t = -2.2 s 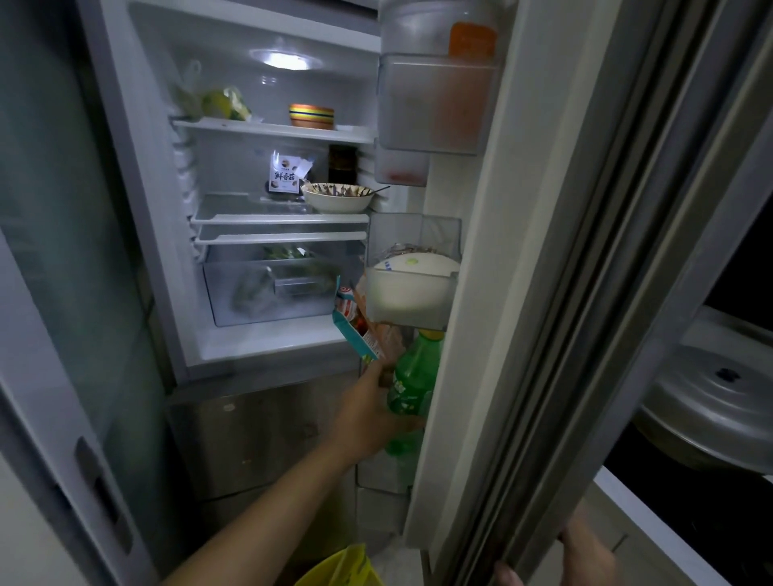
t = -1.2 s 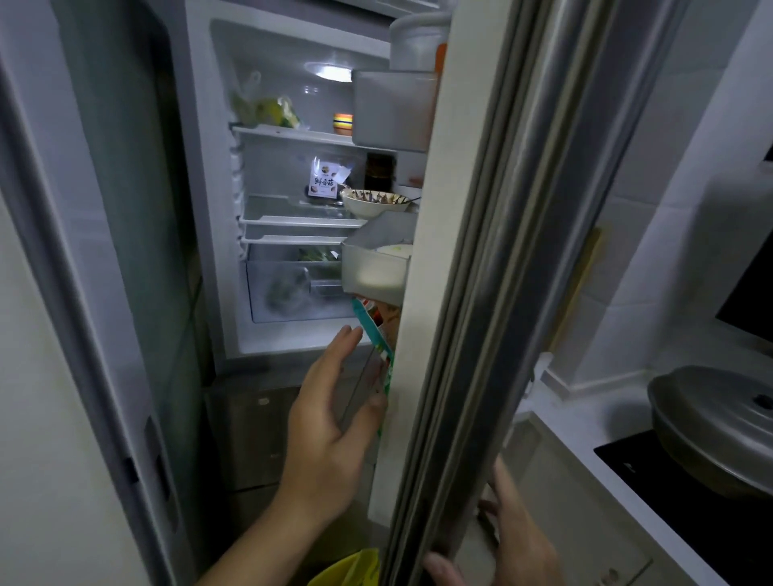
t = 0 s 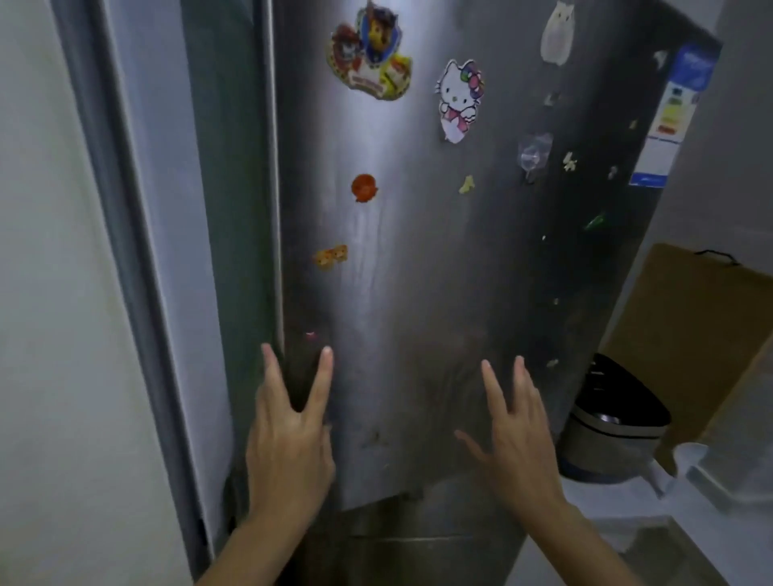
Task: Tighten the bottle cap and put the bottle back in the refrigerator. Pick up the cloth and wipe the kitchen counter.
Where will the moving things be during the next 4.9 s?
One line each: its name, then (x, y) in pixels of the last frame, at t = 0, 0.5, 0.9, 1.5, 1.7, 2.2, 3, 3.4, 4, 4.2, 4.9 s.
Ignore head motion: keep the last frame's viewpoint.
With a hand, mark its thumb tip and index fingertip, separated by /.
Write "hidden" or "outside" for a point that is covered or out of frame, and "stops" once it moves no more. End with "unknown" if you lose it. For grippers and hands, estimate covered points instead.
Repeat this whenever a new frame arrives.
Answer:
steel refrigerator door: (465, 230) (465, 212) (449, 207) (457, 224) (457, 224) (457, 224) hidden hidden hidden hidden hidden
left hand: (331, 441)/(325, 349) (368, 393)/(361, 325) (380, 384)/(372, 323) (438, 383)/(434, 342) (497, 460)/(494, 429) outside unknown
right hand: (455, 437)/(491, 360) (474, 405)/(473, 346) (467, 398)/(472, 339) (509, 418)/(520, 377) (588, 491)/(596, 463) outside unknown

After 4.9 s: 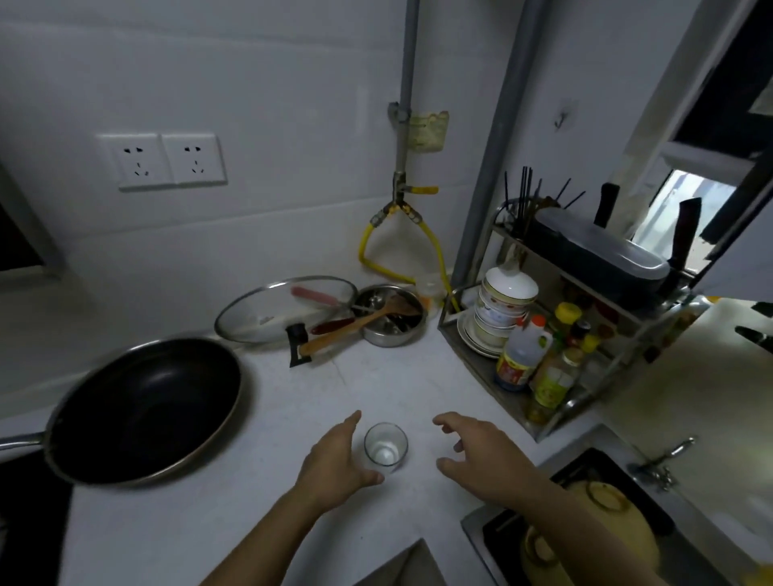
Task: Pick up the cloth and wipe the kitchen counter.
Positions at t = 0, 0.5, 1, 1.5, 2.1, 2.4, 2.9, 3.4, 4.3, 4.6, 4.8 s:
clear drinking glass: (385, 446) (387, 445) (377, 449) (262, 498) (167, 556) (161, 562) stops
left hand: (387, 475)/(355, 406) (414, 467)/(381, 405) (393, 468)/(370, 410) (277, 517)/(254, 451) (188, 570)/(146, 515) (181, 574)/(141, 520) (247, 560)/(206, 490) (402, 555)/(390, 497) outside/(682, 553) (680, 578)/(678, 539) (660, 553)/(662, 517)
right hand: (433, 457)/(431, 415) (440, 477)/(443, 442) (426, 487)/(431, 453) (399, 547)/(379, 500) (384, 575)/(372, 512) (372, 571)/(373, 509) (374, 562)/(380, 508) (473, 548)/(475, 530) outside outside outside

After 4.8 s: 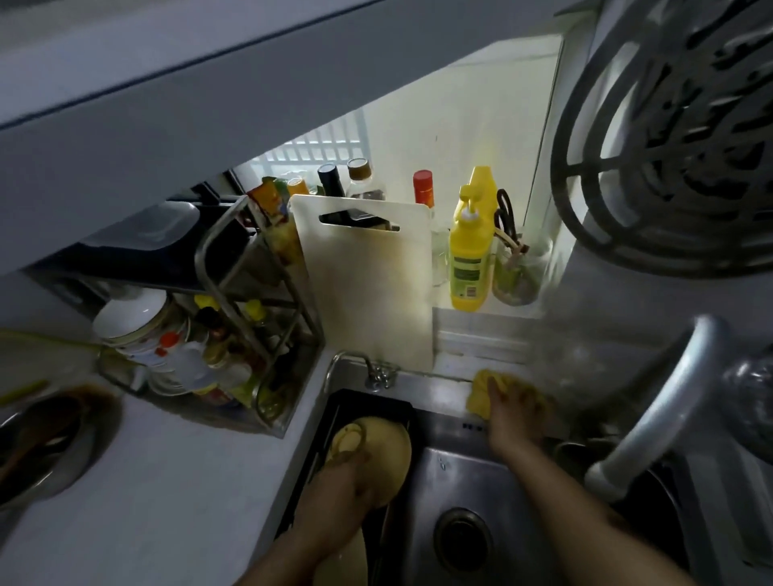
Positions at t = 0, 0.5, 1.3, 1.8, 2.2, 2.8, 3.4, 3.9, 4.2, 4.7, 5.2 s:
yellow cleaning cloth: (501, 395) (458, 437) (230, 501) (205, 524) (219, 525) outside outside (240, 495) (224, 513) outside outside
left hand: (372, 485)/(370, 439) (320, 505)/(324, 493) outside outside outside outside outside outside outside stops
right hand: (492, 410)/(494, 375) (442, 411)/(445, 437) (181, 519)/(189, 511) (157, 559)/(174, 530) (169, 572)/(164, 530) outside outside (204, 537)/(176, 508) (168, 558)/(166, 512) outside outside

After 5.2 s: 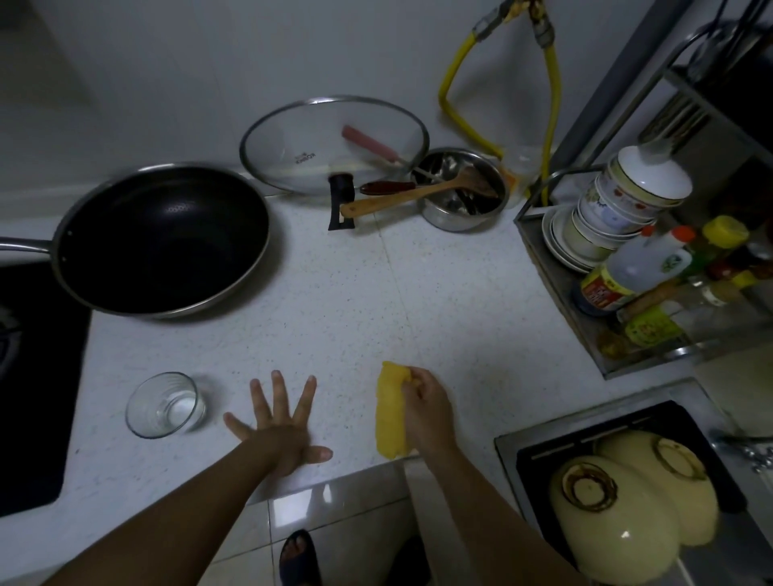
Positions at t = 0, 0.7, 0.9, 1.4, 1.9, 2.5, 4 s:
yellow cleaning cloth: (391, 408) (342, 385) (313, 371) (423, 319) (539, 329) (365, 304) (501, 384)
left hand: (333, 455)/(306, 379) (332, 453)/(265, 370) (317, 441)/(259, 371) (340, 450)/(259, 367) (335, 452)/(255, 370) (338, 449)/(259, 368) (339, 449)/(268, 367)
right hand: (406, 381)/(400, 370) (315, 420)/(319, 376) (288, 441)/(283, 369) (413, 340)/(410, 319) (514, 326)/(531, 309) (354, 325)/(346, 291) (479, 401)/(485, 366)

